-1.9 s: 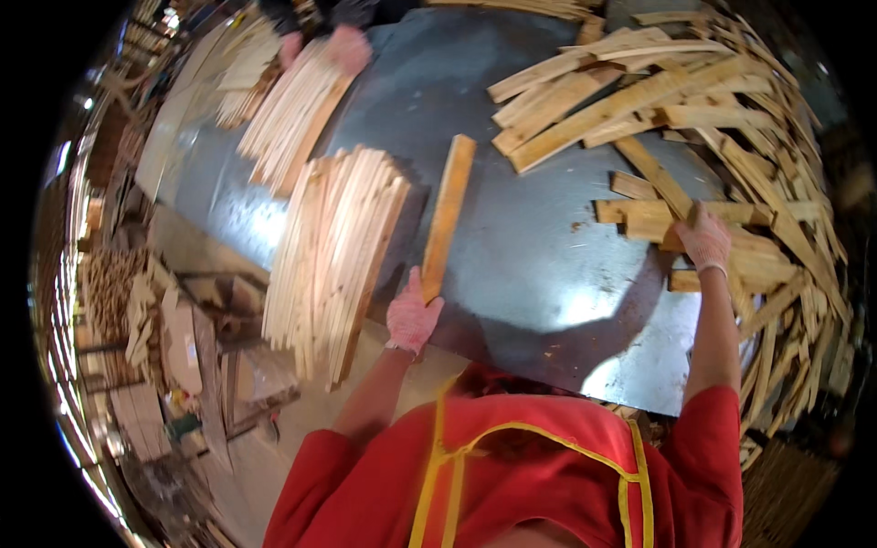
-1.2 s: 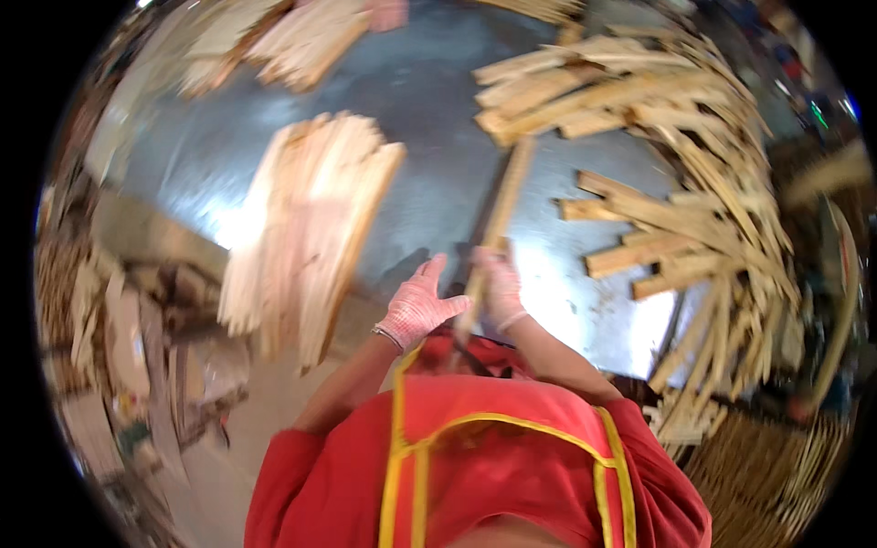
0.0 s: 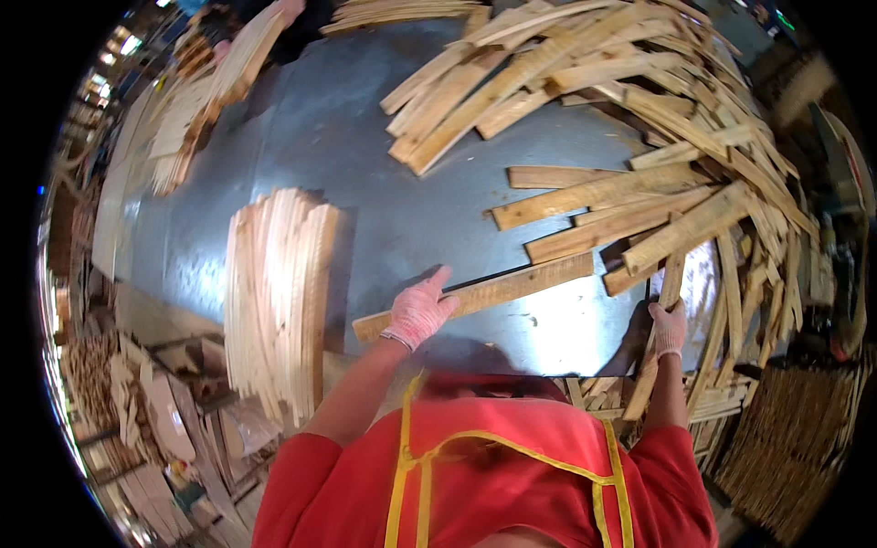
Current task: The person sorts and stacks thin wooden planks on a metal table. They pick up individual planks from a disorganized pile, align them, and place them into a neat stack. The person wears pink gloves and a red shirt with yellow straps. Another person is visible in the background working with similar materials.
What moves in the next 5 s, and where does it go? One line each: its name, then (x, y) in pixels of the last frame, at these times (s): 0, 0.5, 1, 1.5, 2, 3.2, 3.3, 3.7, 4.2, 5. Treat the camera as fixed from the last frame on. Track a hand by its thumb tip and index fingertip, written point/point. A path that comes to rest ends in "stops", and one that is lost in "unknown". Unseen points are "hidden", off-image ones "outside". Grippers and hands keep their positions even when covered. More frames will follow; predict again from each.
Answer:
golden wooden plank: (473, 296) (329, 305) (324, 309) hidden hidden hidden hidden hidden hidden hidden
pale wooden plank: (660, 329) (440, 307) (359, 285) (324, 305) hidden hidden hidden hidden hidden hidden
tan wooden plank: (665, 249) (665, 249) (665, 249) (661, 251) (465, 323) (339, 318) (339, 318) hidden hidden hidden
golden wooden plank: hidden hidden hidden (628, 220) (628, 220) (478, 314) (464, 307) (347, 316) (346, 313) hidden
brown wooden plank: hidden hidden hidden hidden hidden (641, 230) (626, 241) (611, 245) (471, 270) (426, 296)
knotted golden plank: (596, 193) (596, 193) (596, 193) (596, 193) (596, 193) (596, 193) (596, 193) (596, 193) (515, 259) (443, 295)
tan wooden plank: hidden hidden hidden hidden hidden (632, 283) (632, 283) (632, 283) (666, 238) (470, 305)
left hand: (457, 306)/(442, 273) (331, 350)/(306, 334) (358, 345)/(339, 317) (415, 336)/(398, 292) (447, 347)/(442, 312) (452, 341)/(452, 307) (429, 350)/(422, 317) (359, 365)/(331, 332) (436, 334)/(418, 284) (407, 387)/(397, 353)
right hand: (653, 303)/(674, 294) (475, 272)/(473, 278) (518, 262)/(543, 237) (675, 221)/(674, 226) (454, 362)/(447, 340) (524, 302)/(519, 267) (569, 251)/(587, 224) (611, 234)/(612, 233) (654, 241)/(675, 233) (467, 320)/(471, 305)

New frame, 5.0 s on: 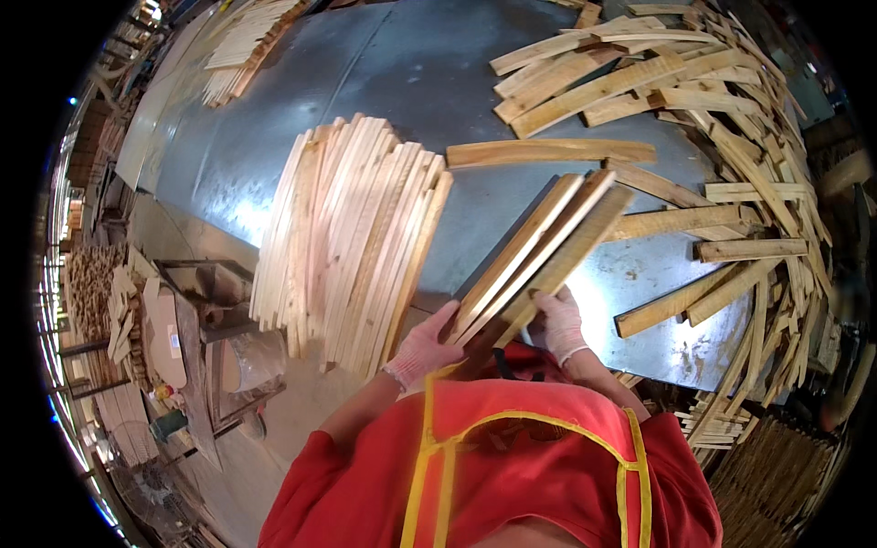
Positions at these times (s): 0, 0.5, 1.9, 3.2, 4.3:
brown wooden plank: (511, 258) (430, 247) (443, 235) hidden hidden
knotted golden plank: (532, 260) (442, 250) (453, 239) hidden hidden
tan wooden plank: (552, 277) (452, 243) (458, 242) hidden hidden
golden wooden plank: (665, 221) (650, 221) (468, 238) (467, 246) hidden
curved golden plank: (681, 299) (681, 299) (681, 299) (507, 259) (456, 270)
tan wooden plank: (751, 249) (751, 249) (751, 249) (614, 303) (517, 242)
left hand: (462, 348)/(457, 311) (428, 320)/(413, 281) (453, 297)/(441, 267) (488, 325)/(485, 291) (456, 323)/(450, 282)
right hand: (535, 293)/(539, 279) (534, 248)/(533, 221) (447, 312)/(455, 296) (605, 285)/(624, 267) (570, 168)/(569, 137)

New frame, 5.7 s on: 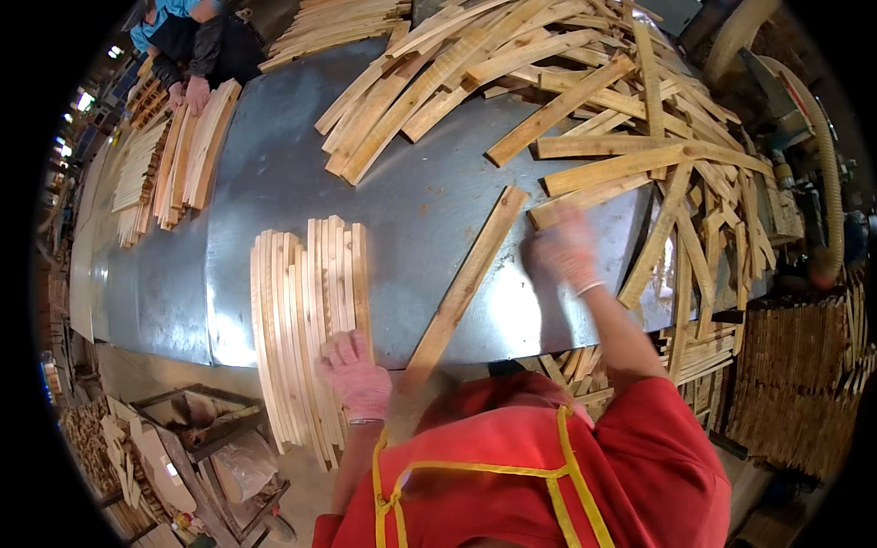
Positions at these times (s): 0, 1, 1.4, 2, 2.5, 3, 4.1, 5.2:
reddish wooden plank: (459, 290) (388, 293) (388, 304) (388, 304) hidden hidden hidden hidden
pale wooden plank: (591, 197) (374, 305) (376, 308) (376, 308) hidden hidden hidden hidden
golden wooden plank: (562, 108) (562, 108) (560, 171) (500, 254) (412, 323) (402, 338) (385, 326) hidden
pale knotted plank: (617, 169) (617, 169) (590, 193) (497, 240) (409, 319) (396, 333) (375, 331) hidden
orange-brown curved plank: hidden hidden hidden hidden (384, 342) (361, 350) (305, 353) (305, 353)
tan wooden plank: hidden hidden hidden (576, 207) (576, 207) (576, 207) (582, 200) (376, 310)
left hand: (375, 365)/(351, 332) (409, 384)/(381, 359) (393, 389)/(381, 362) (400, 397)/(387, 376) (393, 437)/(410, 435) (358, 436)/(371, 411) (396, 449)/(380, 431) (393, 397)/(362, 363)
right hand: (543, 242)/(548, 212) (394, 362)/(394, 350) (570, 195)/(585, 153) (484, 238)/(481, 220) (396, 304)/(410, 290) (404, 331)/(405, 296) (544, 216)/(530, 199) (436, 281)/(441, 279)

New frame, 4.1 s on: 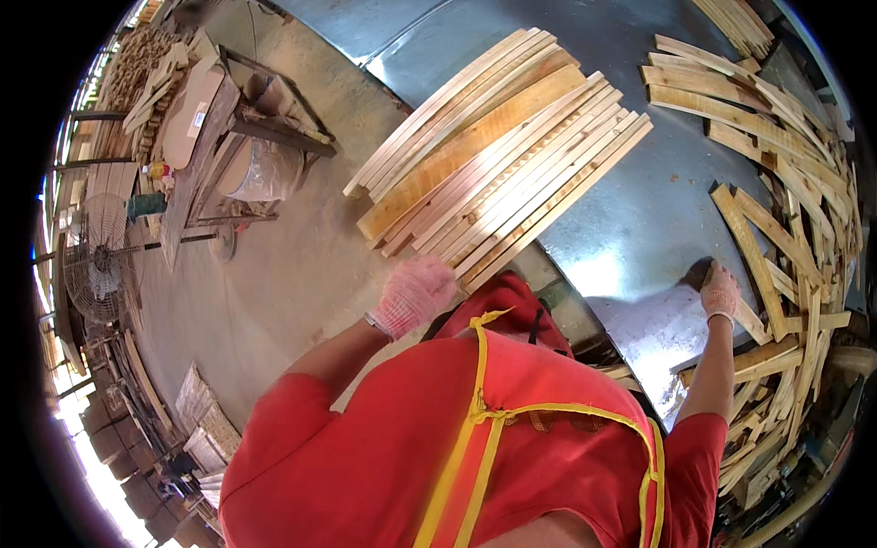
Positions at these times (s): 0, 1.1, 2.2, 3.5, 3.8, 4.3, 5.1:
tan wooden plank: (736, 304) (588, 191) (545, 187) hidden hidden hidden hidden
brown wooden plank: hidden (606, 247) (558, 195) (558, 195) (558, 195) hidden hidden
golden wooden plank: (752, 258) (752, 258) (763, 236) (643, 256) (588, 219) (576, 201) (542, 195)
dark golden plank: hidden (739, 249) (747, 255) (636, 248) (615, 240) (573, 214) (487, 162)
curved golden plank: hidden hidden hidden (766, 250) (766, 250) (766, 250) (716, 230)
left hand: (446, 294)/(452, 267) (525, 261)/(532, 209) (456, 178)/(456, 146) (554, 300)/(571, 249) (528, 289)/(539, 251) (538, 284)/(558, 242) (439, 205)/(444, 157)
right hand: (707, 279)/(712, 259) (621, 224)/(617, 224) (728, 255)/(761, 232) (644, 266)/(668, 244) (602, 237)/(608, 231) (546, 252)/(553, 227) (716, 256)/(725, 237)

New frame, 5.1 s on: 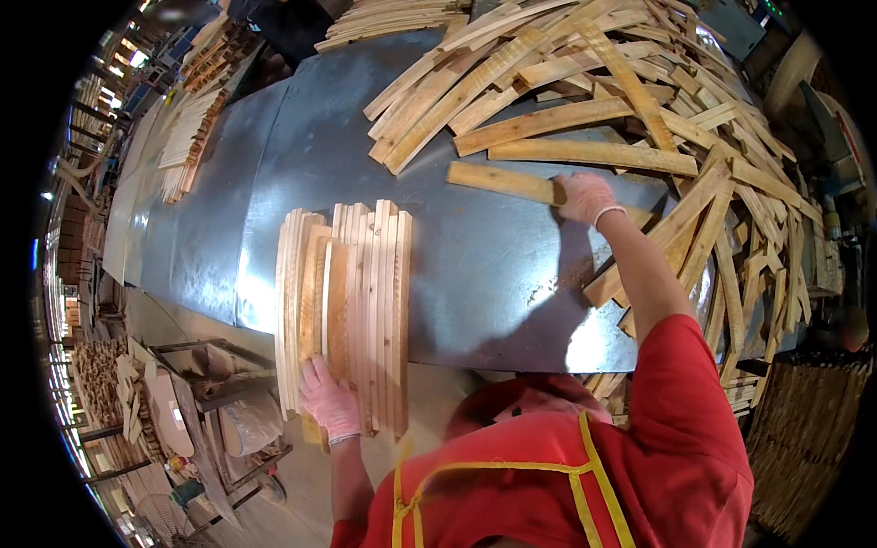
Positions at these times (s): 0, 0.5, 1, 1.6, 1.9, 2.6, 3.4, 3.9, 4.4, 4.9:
curved golden plank: (545, 189) (394, 268) (396, 313) hidden hidden hidden hidden hidden hidden hidden
brown wooden plank: (651, 244) (651, 244) (563, 303) (430, 278) (405, 293) hidden hidden hidden hidden hidden
long curved golden plank: (592, 153) (592, 153) (592, 153) (596, 155) (595, 190) (406, 313) (406, 313) hidden hidden hidden
tan wooden plank: hidden hidden (695, 215) hidden hidden (688, 247) (691, 230) (423, 296) (434, 303) (434, 303)
golden wooden plank: hidden hidden hidden hidden hidden hidden (665, 237) (665, 237) (669, 237) (582, 269)
left hand: (342, 384)/(314, 356) (401, 365)/(387, 340) (399, 379)/(373, 348) (438, 361)/(412, 326) (405, 372)/(395, 346) (352, 391)/(328, 371) (489, 388)/(481, 343) (449, 387)/(418, 349) (438, 382)/(419, 345) (525, 364)/(512, 318)
right hand: (566, 207)/(561, 181) (459, 291)/(478, 250) (544, 300)/(567, 270) (611, 146)/(612, 150) (594, 190)/(596, 178) (633, 235)/(658, 216) (683, 223)/(708, 211) (428, 350)/(436, 308) (639, 251)/(675, 225) (687, 245)/(708, 243)

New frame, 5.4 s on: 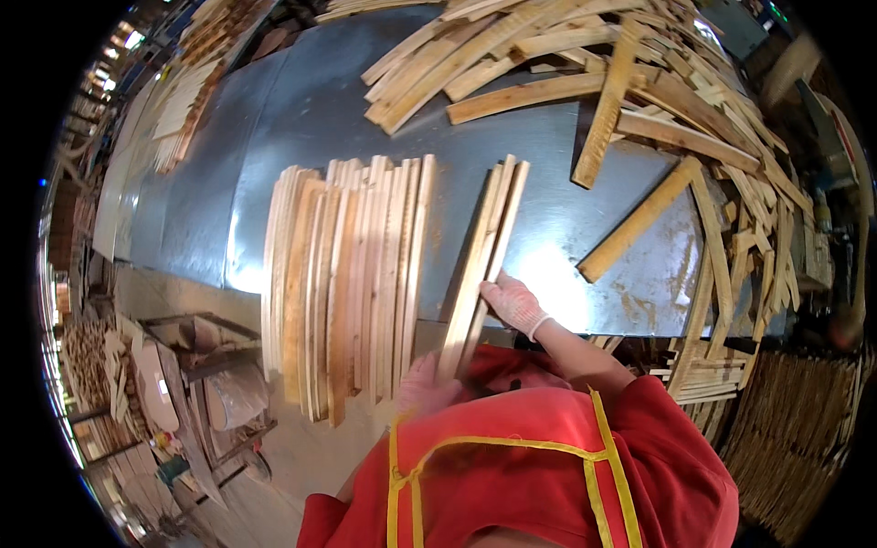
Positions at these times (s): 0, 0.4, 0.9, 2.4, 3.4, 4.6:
pair of tan planks: (482, 271) (438, 262) (426, 269) hidden hidden hidden
dark golden plank: (640, 219) (636, 221) (564, 269) (444, 262) hidden hidden
brown plank with pale edge: (688, 141) (688, 141) (688, 141) (477, 234) hidden hidden
tan wooden plank: hidden hidden hidden (619, 154) (469, 255) (465, 273)
pale wooden plank: hidden hidden hidden hidden (718, 222) (590, 239)
pale wooden plank: hidden hidden hidden hidden (718, 236) (655, 278)
left hand: (454, 385)/(432, 348) (446, 369)/(418, 330) (526, 328)/(521, 282) (452, 345)/(437, 310) (469, 330)/(447, 298) (554, 350)/(542, 315)
right hand: (479, 286)/(494, 274) (552, 257)/(540, 223) (629, 152)/(638, 156) (635, 153)/(634, 158) (470, 349)/(464, 326) (650, 250)/(658, 238)

